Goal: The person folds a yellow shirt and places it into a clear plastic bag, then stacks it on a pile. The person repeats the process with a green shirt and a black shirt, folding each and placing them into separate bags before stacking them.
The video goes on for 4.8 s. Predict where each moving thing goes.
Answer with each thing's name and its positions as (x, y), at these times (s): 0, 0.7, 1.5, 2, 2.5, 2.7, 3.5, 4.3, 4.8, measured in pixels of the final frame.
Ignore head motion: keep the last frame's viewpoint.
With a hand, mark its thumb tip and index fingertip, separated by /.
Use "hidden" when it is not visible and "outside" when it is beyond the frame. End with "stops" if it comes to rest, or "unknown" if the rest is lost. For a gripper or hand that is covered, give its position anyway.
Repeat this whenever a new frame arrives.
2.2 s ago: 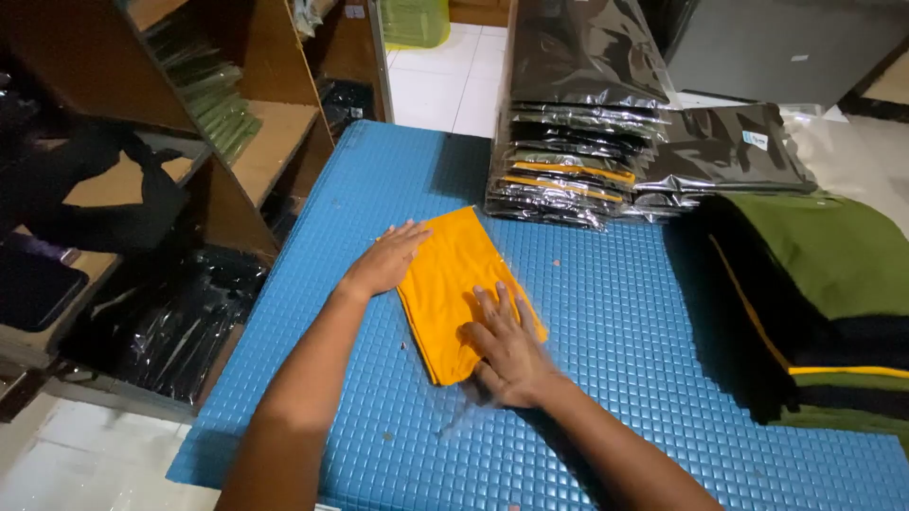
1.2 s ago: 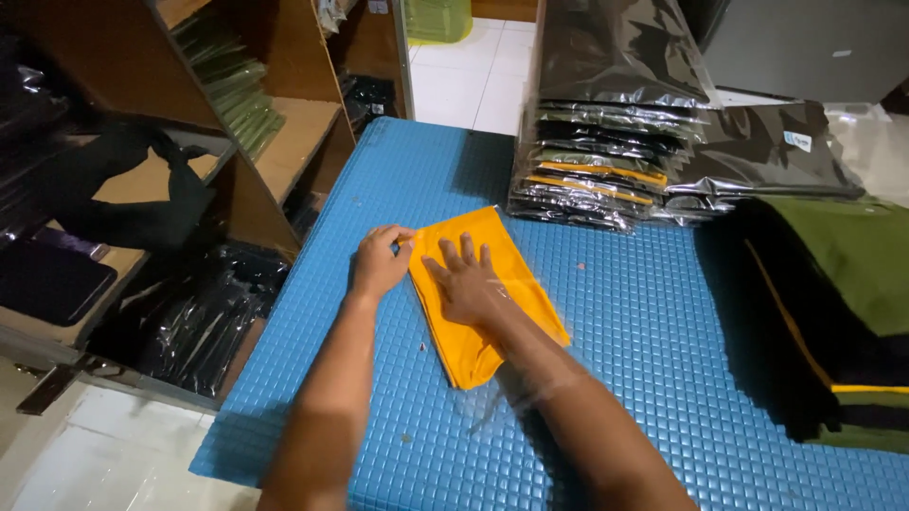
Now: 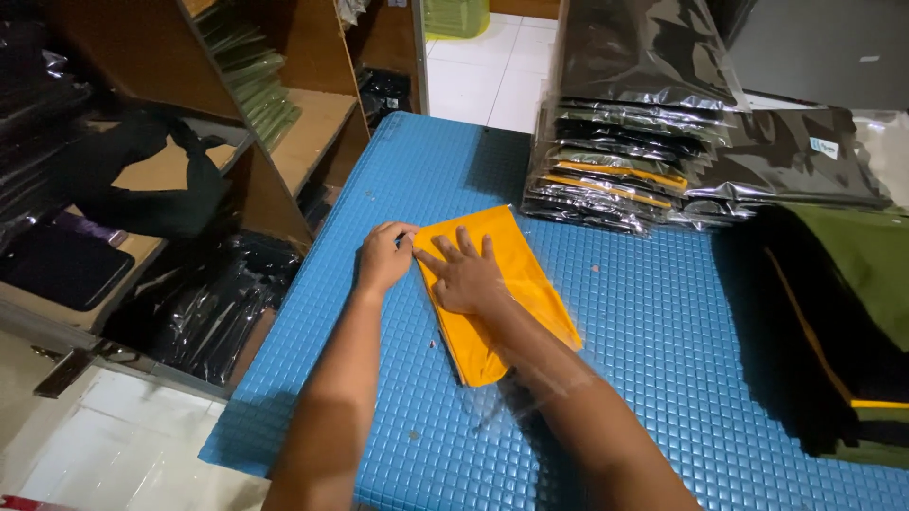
yellow shirt in clear plastic bag: (494, 294) (493, 292) (493, 295) (497, 295) (496, 296) (493, 299) (494, 302) (509, 321) (511, 320)
left hand: (405, 238)/(419, 231) (400, 242)/(408, 238) (431, 242)/(428, 230) (437, 248)/(437, 235) (442, 251)/(436, 238) (474, 256)/(464, 230) (503, 282)/(502, 253) (500, 280)/(510, 256) (503, 280)/(511, 255)
right hand: (442, 281)/(417, 250) (437, 278)/(423, 238) (433, 284)/(479, 221) (441, 310)/(506, 242) (449, 338)/(521, 263) (452, 352)/(521, 268) (457, 366)/(519, 283) (492, 378)/(556, 306) (488, 391)/(559, 309)

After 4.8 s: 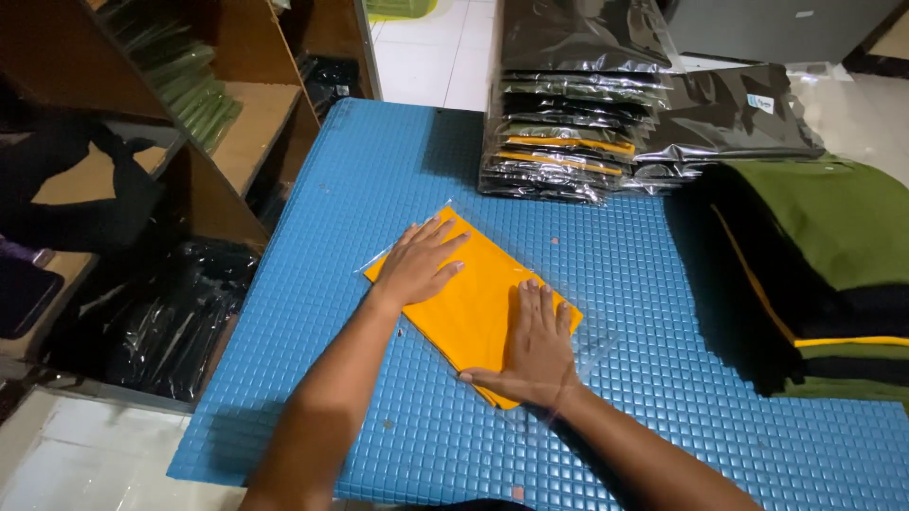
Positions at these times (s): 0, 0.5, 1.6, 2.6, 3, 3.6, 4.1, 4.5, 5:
yellow shirt in clear plastic bag: (473, 302) (468, 305) (509, 353) (536, 345) (534, 346) (540, 336) (539, 328) (542, 328) (596, 265)
left hand: (463, 263)/(469, 237) (460, 266)/(462, 238) (464, 305)/(431, 319) (462, 294)/(452, 305) (463, 287)/(458, 301) (485, 292)/(478, 294) (483, 270)/(497, 271) (483, 292)/(496, 261) (515, 204)/(512, 215)
right hand: (455, 374)/(519, 286) (501, 410)/(545, 298) (612, 295)/(660, 289) (603, 296)/(613, 278) (592, 311)/(606, 286) (583, 315)/(581, 270) (591, 288)/(576, 289) (574, 303)/(574, 270) (645, 250)/(640, 195)

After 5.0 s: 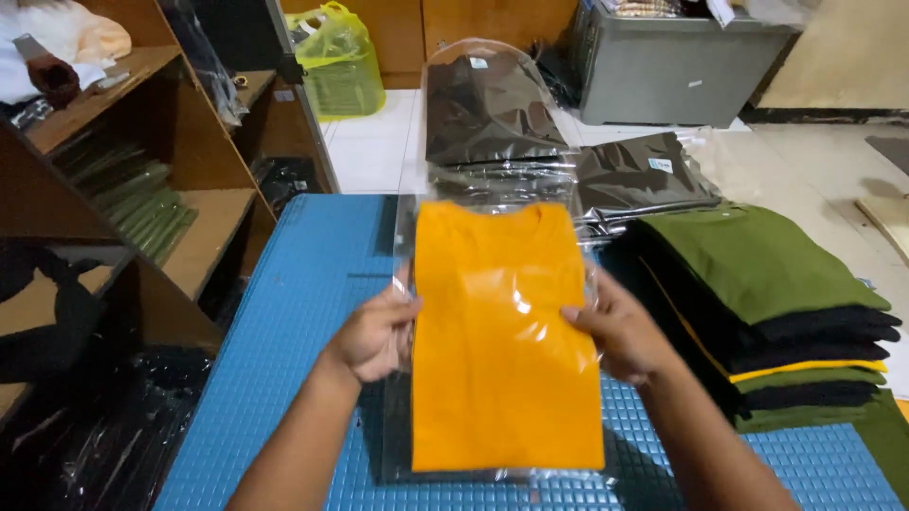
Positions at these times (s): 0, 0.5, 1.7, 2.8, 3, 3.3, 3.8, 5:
yellow shirt in clear plastic bag: (503, 334) (494, 151) (487, 91) (480, 137) stops
left hand: (437, 283)/(435, 294) (434, 151)/(422, 137) (435, 134)/(419, 120) (420, 190)/(401, 179) (449, 329)/(437, 303) (314, 456)/(313, 442) outside outside
right hand: (565, 309)/(554, 260) (545, 147)/(573, 123) (545, 137)/(553, 115) (571, 169)/(591, 155) (537, 289)/(538, 273) (423, 428)/(415, 378) outside/(315, 463) outside/(286, 494)

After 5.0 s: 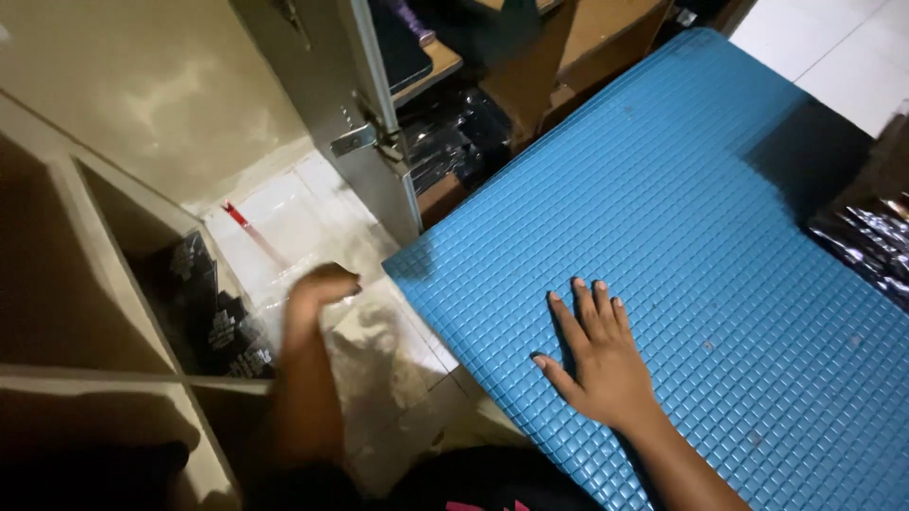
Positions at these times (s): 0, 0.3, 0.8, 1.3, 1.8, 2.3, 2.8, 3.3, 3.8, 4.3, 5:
clear plastic bag: (334, 319) (357, 281) (661, 320) (707, 383) (704, 370) (705, 363) (703, 358) (714, 366) (700, 361) (697, 341) (739, 308)
left hand: (360, 286)/(352, 292) (342, 296)/(321, 346) outside/(677, 440) (731, 327)/(754, 281) (717, 290)/(726, 222) (705, 254)/(692, 198) (705, 263)/(699, 217) (716, 265)/(703, 208) (682, 261)/(644, 219) (673, 231)/(644, 182) (731, 374)/(728, 294)
right hand: (538, 359)/(554, 295) (546, 363)/(562, 298) (775, 310)/(664, 303) (739, 329)/(743, 311) (755, 327)/(775, 312) (764, 327)/(782, 313) (762, 330)/(778, 309) (762, 332)/(778, 312) (756, 333)/(771, 312) (743, 337)/(762, 305) (754, 316)/(766, 304)

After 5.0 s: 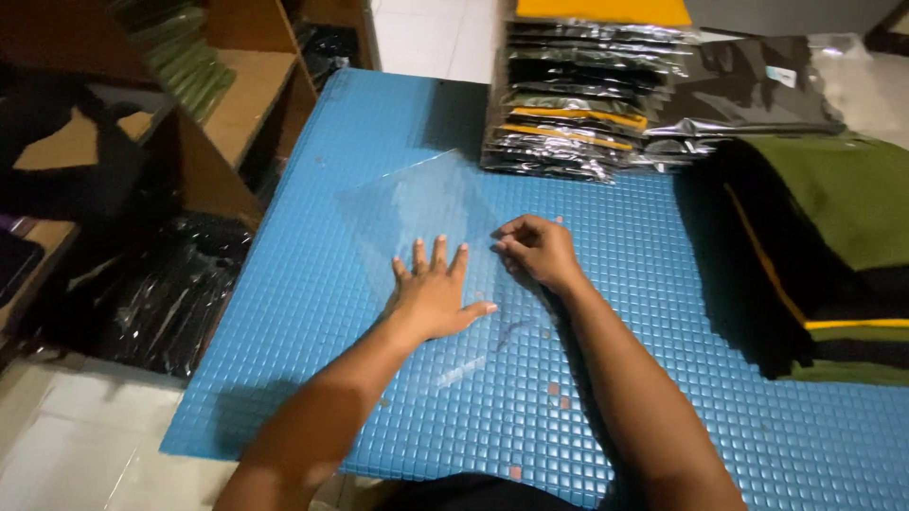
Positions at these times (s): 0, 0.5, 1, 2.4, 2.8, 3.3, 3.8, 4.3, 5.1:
clear plastic bag: (443, 263) (464, 243) (446, 252) (361, 256) (367, 255) (367, 255) (367, 255) (367, 255) (374, 252)
folded green shirt: (838, 199) (838, 199) outside (602, 380) (603, 339) (598, 342) (603, 350) (590, 398) (578, 397)
left hand: (493, 305)/(460, 249) (512, 343)/(503, 274) (534, 322)/(492, 264) (474, 284)/(420, 238) (476, 287)/(428, 244) (504, 320)/(496, 295) (468, 287)/(448, 275) (472, 307)/(436, 274) (470, 295)/(449, 272)
right hand: (495, 249)/(496, 235) (554, 229)/(556, 213) outside/(903, 225) (490, 389)/(470, 343) (527, 307)/(548, 254) (579, 327)/(604, 265) (584, 305)/(583, 304) (541, 374)/(543, 366) (517, 397)/(507, 364)

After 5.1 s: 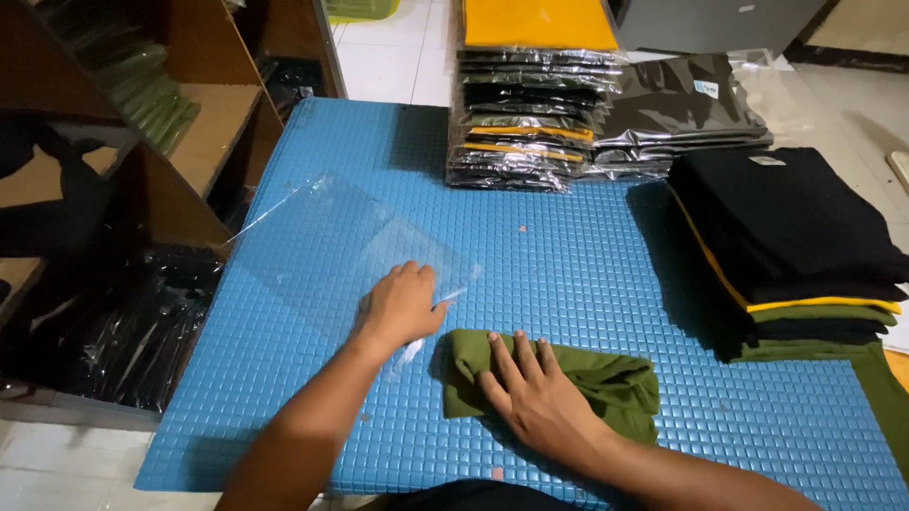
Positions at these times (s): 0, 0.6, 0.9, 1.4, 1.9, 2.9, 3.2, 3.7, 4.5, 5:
clear plastic bag: (351, 267) (344, 265) (344, 263) (339, 263) (339, 265) (351, 241) (357, 251) (389, 245) (426, 235) (439, 258)
folded green shirt: (551, 385) (566, 321) (559, 325) (534, 328) (514, 335) (520, 346) (509, 336) (514, 334) (510, 303) (506, 306)
left hand: (447, 305)/(425, 284) (423, 273)/(446, 257) (433, 296)/(436, 279) (422, 298)/(425, 263) (406, 287)/(433, 242) (446, 280)/(463, 266) (430, 261)/(436, 243) (456, 278)/(458, 262) (411, 249)/(404, 281) (438, 290)/(435, 302)
right hand: (498, 397)/(486, 366) (529, 282)/(534, 211) (531, 288)/(516, 249) (507, 282)/(476, 262) (487, 294)/(456, 279) (483, 298)/(457, 277) (477, 289)/(453, 269) (478, 282)/(460, 266) (497, 255)/(479, 226) (498, 263)/(482, 226)

